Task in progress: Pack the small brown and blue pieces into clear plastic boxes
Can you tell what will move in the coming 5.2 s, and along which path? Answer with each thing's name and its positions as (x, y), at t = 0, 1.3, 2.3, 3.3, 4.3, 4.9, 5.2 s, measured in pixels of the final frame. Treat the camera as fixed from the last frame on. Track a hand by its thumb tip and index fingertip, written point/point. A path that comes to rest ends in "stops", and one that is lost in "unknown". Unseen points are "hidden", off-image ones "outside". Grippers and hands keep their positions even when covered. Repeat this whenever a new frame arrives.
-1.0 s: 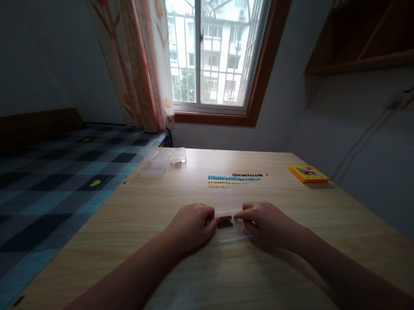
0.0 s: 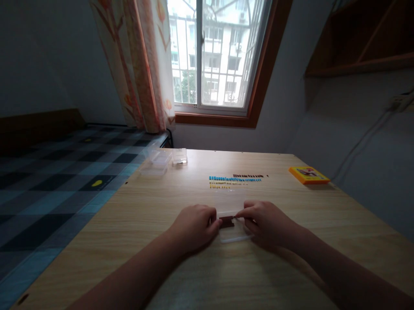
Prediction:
small brown piece: hidden hidden (230, 174) (244, 207) (238, 223) (233, 220) (233, 220)
right hand: (246, 221)/(236, 224) (252, 203)/(242, 205) (234, 173)/(232, 171) (247, 206)/(245, 210) (250, 224)/(238, 228) (244, 222)/(233, 226) (245, 222)/(232, 224)

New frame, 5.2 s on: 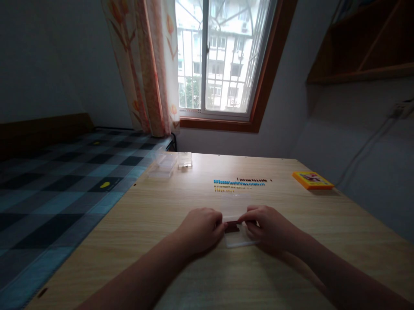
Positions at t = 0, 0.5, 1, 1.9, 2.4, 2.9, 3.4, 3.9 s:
small brown piece: (238, 178) (238, 178) (238, 178) (238, 178) (238, 178) (234, 174) (247, 230) (244, 227)
right hand: (250, 225)/(237, 227) (254, 209)/(243, 211) (259, 199)/(251, 200) (245, 176)/(240, 176) (238, 175)/(236, 174) (234, 171)/(234, 170) (252, 231)/(250, 236) (250, 228)/(245, 232)

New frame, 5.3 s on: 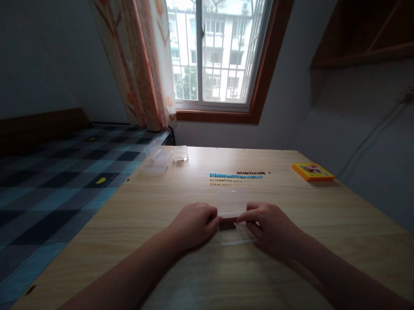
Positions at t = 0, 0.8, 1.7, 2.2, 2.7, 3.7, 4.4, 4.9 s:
small brown piece: (237, 172) (237, 172) (237, 172) (237, 172) (232, 172) (240, 225) (240, 225) (236, 223)
right hand: (249, 224)/(237, 227) (262, 194)/(252, 194) (245, 171)/(241, 171) (239, 166)/(235, 168) (233, 171)/(233, 171) (245, 224)/(242, 229) (251, 226)/(242, 231) (245, 227)/(239, 233)

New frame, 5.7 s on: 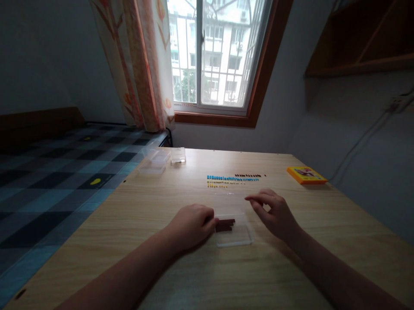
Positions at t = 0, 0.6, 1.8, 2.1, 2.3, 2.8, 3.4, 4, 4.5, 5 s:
left hand: (216, 221)/(209, 230) (216, 219)/(208, 229) (215, 220)/(209, 229) (216, 219)/(209, 228) (215, 219)/(208, 229) (215, 215)/(208, 227) stops
right hand: (253, 201)/(246, 202) (251, 210)/(243, 211) (238, 226)/(232, 231) (244, 216)/(237, 221) (259, 193)/(252, 197) (256, 175)/(251, 174) (261, 167)/(257, 165) (264, 168)/(264, 167) (263, 175)/(264, 173) (265, 174)/(266, 174)

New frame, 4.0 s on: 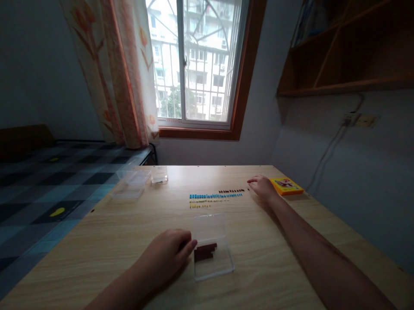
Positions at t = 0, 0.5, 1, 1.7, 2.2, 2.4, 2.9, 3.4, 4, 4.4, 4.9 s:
small brown piece: (248, 189) (249, 189) (250, 191) (236, 241) (235, 247) (227, 256) (220, 259) (220, 260) stops
right hand: (248, 183)/(248, 181) (248, 189)/(249, 188) (249, 189)/(251, 189) (246, 233)/(243, 249) (247, 241)/(241, 252) (238, 250)/(232, 258) (232, 257)/(225, 264) (231, 260)/(227, 265) (231, 263)/(226, 269) (231, 262)/(226, 270) (235, 256)/(225, 264)

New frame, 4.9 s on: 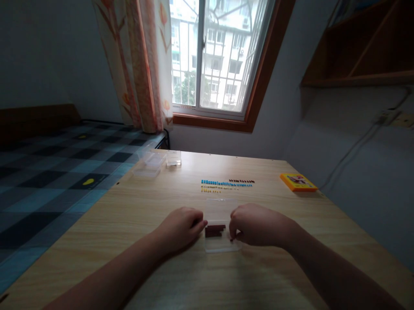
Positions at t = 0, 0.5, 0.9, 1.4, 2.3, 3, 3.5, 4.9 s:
small brown piece: (231, 239) (231, 236) (229, 229) (228, 229) (224, 228) hidden hidden hidden
right hand: (241, 236)/(231, 242) (240, 235)/(232, 241) (238, 229)/(231, 234) (237, 228)/(229, 233) (232, 228)/(229, 235) (238, 193)/(231, 196) (239, 170)/(238, 170) (245, 194)/(243, 196)

